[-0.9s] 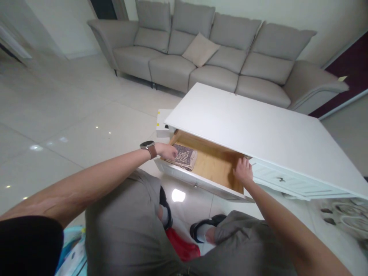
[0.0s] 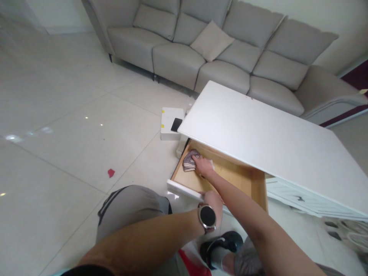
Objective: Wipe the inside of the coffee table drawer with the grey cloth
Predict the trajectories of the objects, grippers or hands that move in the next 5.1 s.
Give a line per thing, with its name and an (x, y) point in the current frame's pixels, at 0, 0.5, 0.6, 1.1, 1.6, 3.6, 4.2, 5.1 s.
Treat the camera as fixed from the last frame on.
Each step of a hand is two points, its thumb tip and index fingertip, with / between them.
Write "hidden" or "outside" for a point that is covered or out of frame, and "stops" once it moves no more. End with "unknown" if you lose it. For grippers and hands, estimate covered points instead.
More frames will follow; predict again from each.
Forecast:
grey patterned cloth: (193, 161) (196, 169) (184, 174) (189, 152) (194, 152) (238, 186) (238, 183) (205, 157)
left hand: (212, 202)/(214, 203) (216, 211)/(221, 212) (217, 212)/(220, 212) (216, 214)/(220, 207) (216, 213)/(221, 212) (217, 213)/(218, 207) (217, 214)/(220, 205) (220, 215)/(220, 213)
right hand: (197, 165)/(193, 160) (199, 172)/(196, 158) (189, 179)/(182, 167) (192, 156)/(189, 143) (197, 156)/(194, 144) (233, 192)/(236, 180) (235, 189)/(238, 182) (202, 160)/(199, 158)

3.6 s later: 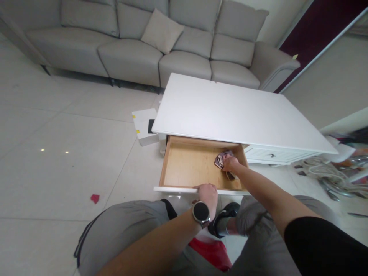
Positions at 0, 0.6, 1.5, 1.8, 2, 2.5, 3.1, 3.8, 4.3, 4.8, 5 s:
grey patterned cloth: (225, 163) (224, 161) (188, 147) (223, 150) (232, 156) (223, 168) (234, 174) (248, 183) (245, 184) (186, 183) (173, 183)
left hand: (210, 191)/(211, 187) (211, 192)/(212, 184) (213, 193)/(214, 191) (214, 191)/(214, 191) (214, 191)/(215, 192) (215, 191)/(216, 192) (216, 190)/(215, 193) (221, 196)/(225, 189) (223, 204)/(226, 201) (229, 215)/(229, 212) (229, 217)/(228, 214)
right hand: (222, 169)/(222, 158) (223, 167)/(224, 159) (186, 151)/(183, 150) (223, 152)/(221, 153) (232, 157)/(231, 158) (225, 175)/(222, 163) unknown

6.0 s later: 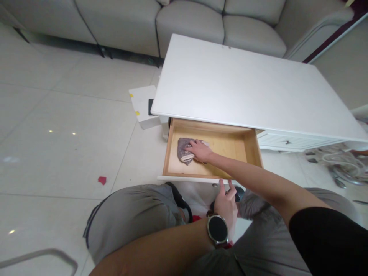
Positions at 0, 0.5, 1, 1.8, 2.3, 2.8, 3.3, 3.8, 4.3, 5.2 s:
grey patterned cloth: (189, 150) (181, 151) (182, 138) (230, 145) (228, 149) (228, 147) (227, 146) (226, 146) (226, 146) (202, 146)
left hand: (233, 203)/(233, 199) (236, 198)/(237, 196) (229, 194)/(229, 191) (226, 193)/(224, 191) (227, 194)/(224, 193) (228, 194)/(225, 191) (227, 194)/(224, 193) (226, 193)/(222, 194) (224, 192)/(222, 194) (225, 193)/(222, 191)
right hand: (191, 156)/(183, 150) (184, 156)/(175, 153) (184, 137)/(178, 134) (230, 150)/(231, 140) (226, 158)/(229, 144) (227, 156)/(227, 141) (227, 154)/(225, 139) (226, 154)/(225, 140) (226, 154)/(225, 139) (204, 152)/(201, 141)

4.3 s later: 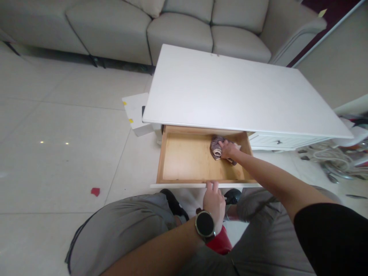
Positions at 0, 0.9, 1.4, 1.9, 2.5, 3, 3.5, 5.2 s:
grey patterned cloth: (220, 149) (197, 151) (193, 149) (228, 160) (215, 163) (180, 162) (174, 165) (173, 164)
left hand: (219, 196)/(217, 198) (220, 197)/(218, 195) (217, 195)/(215, 193) (218, 196)/(219, 197) (220, 198)/(220, 196) (218, 196)/(220, 195) (218, 195)/(222, 188) unknown
right hand: (220, 157)/(219, 142) (199, 157)/(195, 146) (197, 153)/(191, 143) (230, 172)/(227, 156) (220, 173)/(213, 156) (187, 172)/(177, 157) (178, 173)/(171, 159) (178, 174)/(172, 160)

